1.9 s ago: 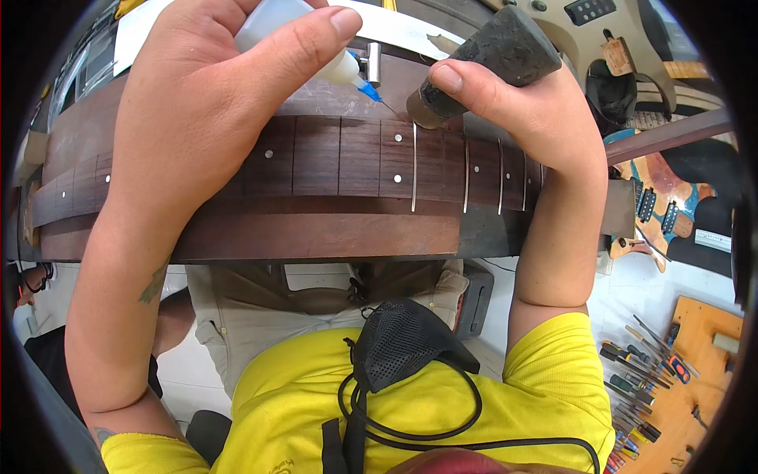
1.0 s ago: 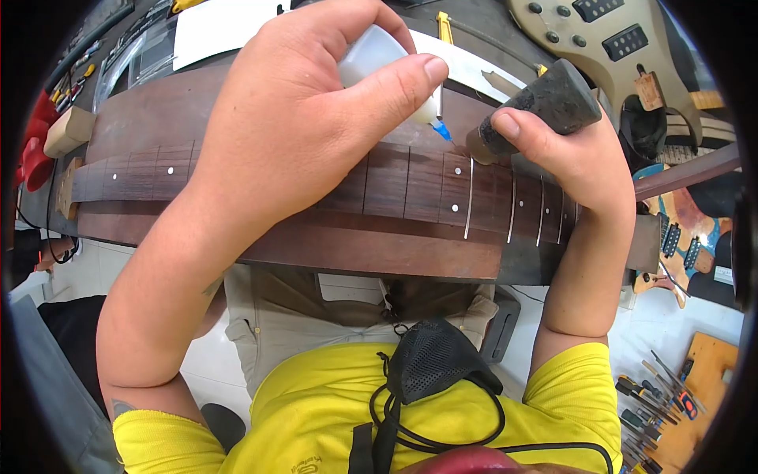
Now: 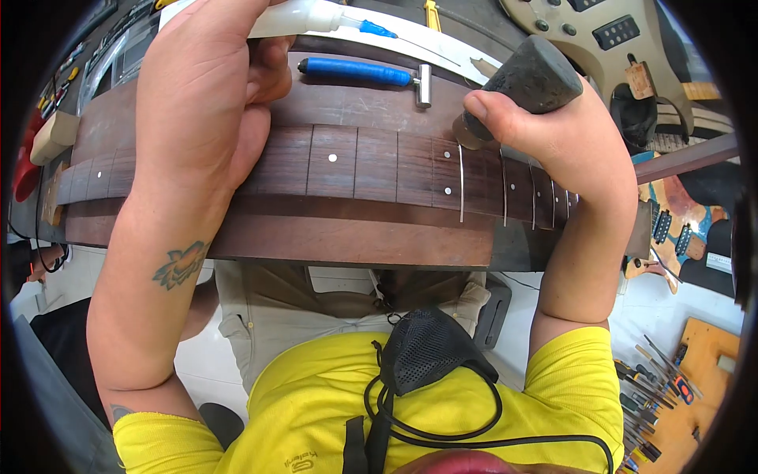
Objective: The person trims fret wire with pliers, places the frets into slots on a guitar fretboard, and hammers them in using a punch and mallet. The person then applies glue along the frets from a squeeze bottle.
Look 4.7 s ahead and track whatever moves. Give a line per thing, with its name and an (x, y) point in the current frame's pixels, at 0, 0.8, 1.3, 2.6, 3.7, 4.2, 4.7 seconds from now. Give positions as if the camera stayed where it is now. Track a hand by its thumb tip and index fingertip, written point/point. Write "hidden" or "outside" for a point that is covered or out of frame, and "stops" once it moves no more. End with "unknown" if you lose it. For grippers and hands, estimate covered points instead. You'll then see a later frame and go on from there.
white glue bottle with blue tip: (298, 18) (347, 55) (372, 75) (303, 38) (236, 4) (243, 12) (244, 13)
black fret punch with brass tip: (523, 88) (522, 88) (538, 96) (535, 95) (538, 96) (536, 96) (531, 95)
left hand: outside (343, 7)/(356, 28) (386, 36)/(386, 47) outside/(315, 1) outside/(233, 5) outside outside
right hand: (474, 104)/(494, 104) (473, 106)/(494, 103) (474, 129)/(494, 99) (487, 104)/(490, 96) (500, 109)/(497, 93) (479, 126)/(492, 102) (469, 114)/(487, 97)

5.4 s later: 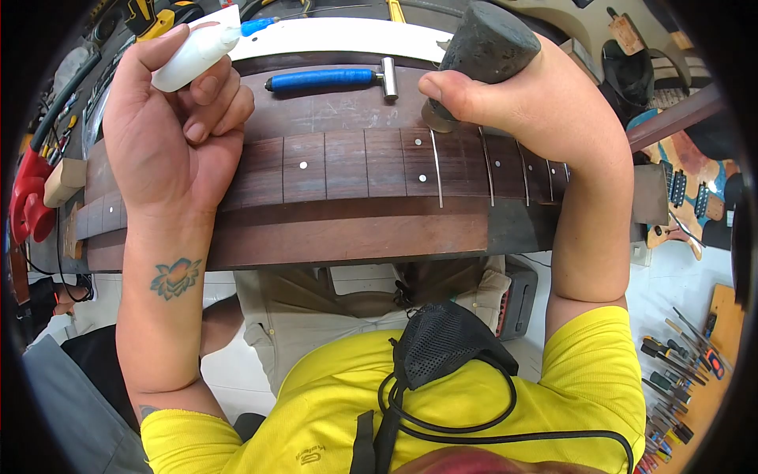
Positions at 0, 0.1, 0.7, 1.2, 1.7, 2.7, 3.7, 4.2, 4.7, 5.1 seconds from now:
white glue bottle with blue tip: (198, 56) (198, 56) (198, 55) (202, 54) hidden hidden hidden (354, 139) (370, 152) (370, 149)
black fret punch with brass tip: (480, 58) (480, 58) (480, 58) (480, 60) (477, 64) (479, 63) (554, 189) (533, 240) stops
right hand: (430, 87)/(462, 78) (431, 87)/(461, 78) (430, 87)/(461, 77) (432, 88)/(456, 79) (429, 84)/(454, 81) (433, 76)/(452, 70) (503, 189)/(544, 140) (469, 253)/(526, 223) (484, 244)/(533, 221) (479, 253)/(526, 231)

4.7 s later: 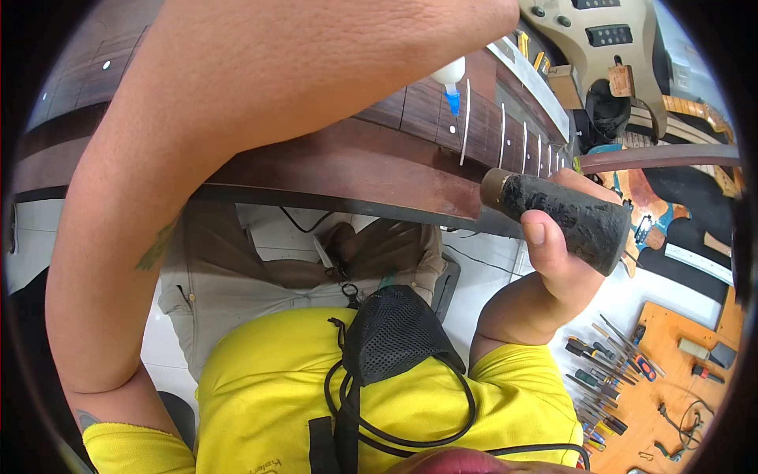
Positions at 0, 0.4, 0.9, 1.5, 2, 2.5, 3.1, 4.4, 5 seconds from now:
white glue bottle with blue tip: (448, 71) (447, 68) (449, 69) (450, 72) (450, 72) (452, 74) hidden outside outside
black fret punch with brass tip: (559, 214) (553, 215) (551, 216) (550, 216) (550, 215) (549, 208) (544, 203) (520, 212) (562, 205)
left hand: (488, 30)/(458, 62) (488, 43)/(456, 72) (488, 49)/(457, 74) (489, 52)/(459, 76) (488, 55)/(460, 78) (485, 50)/(458, 74) outside unknown
right hand: (512, 210)/(544, 201) (506, 218)/(534, 209) (503, 216)/(538, 203) (504, 215)/(542, 197) (500, 216)/(538, 198) (492, 205)/(538, 189) (488, 194)/(539, 180) (468, 210)/(525, 196) (513, 217)/(543, 213)

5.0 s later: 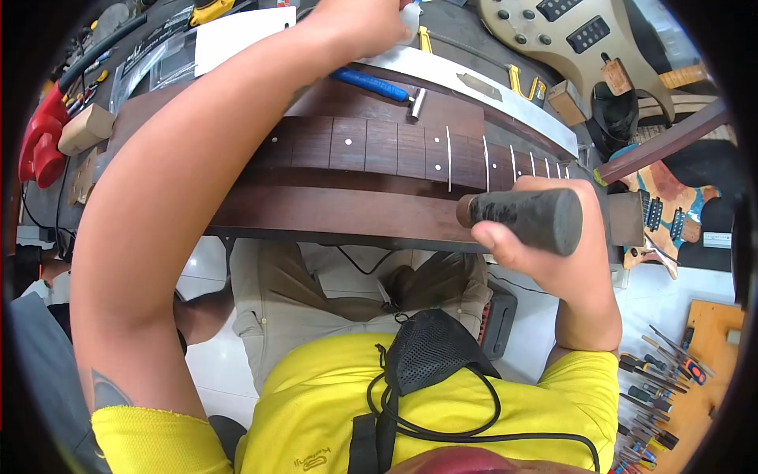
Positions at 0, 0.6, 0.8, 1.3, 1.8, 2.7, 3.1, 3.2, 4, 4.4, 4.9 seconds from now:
black fret punch with brass tip: (523, 217) (514, 211) (510, 195) (505, 222) (503, 222) (504, 237) (505, 235) (505, 234) (503, 234) (508, 239) (506, 240)
left hand: (409, 16)/(405, 11) (392, 28)/(391, 6) (412, 170)/(395, 121) (411, 179)/(395, 133) (408, 185)/(392, 137) (409, 182)/(393, 136) (408, 194)/(394, 151) (409, 196)/(394, 153) (390, 187)/(378, 151) (408, 206)/(400, 152) (405, 203)/(417, 137)
right hand: (476, 234)/(514, 227) (467, 220)/(496, 214) (458, 206)/(498, 198) (460, 224)/(496, 207) (453, 229)/(491, 208) (450, 245)/(499, 215) (450, 249)/(499, 213) (449, 249)/(495, 205) (452, 238)/(495, 218) (462, 243)/(505, 226) (461, 246)/(498, 225)

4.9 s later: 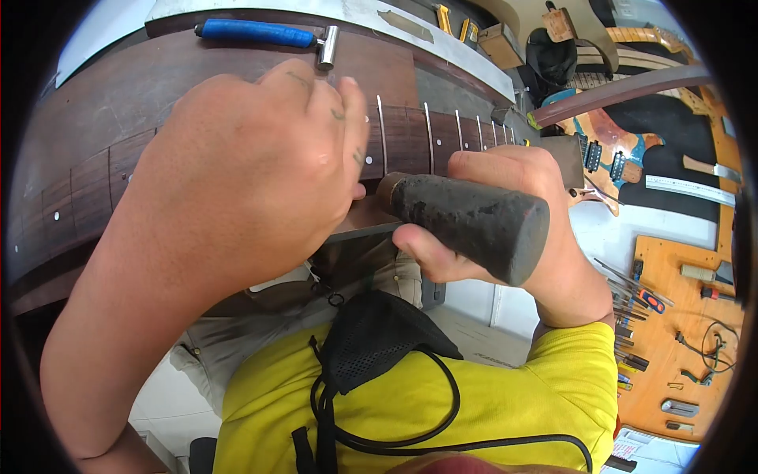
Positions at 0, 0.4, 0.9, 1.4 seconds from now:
black fret punch with brass tip: (468, 222) (462, 217) (477, 187) hidden
left hand: (322, 189)/(330, 93) (333, 182)/(380, 93) (349, 185)/(366, 84) outside
right hand: (410, 236)/(454, 202) (403, 238)/(462, 209) (437, 236)/(474, 205) (465, 23)/(468, 15)

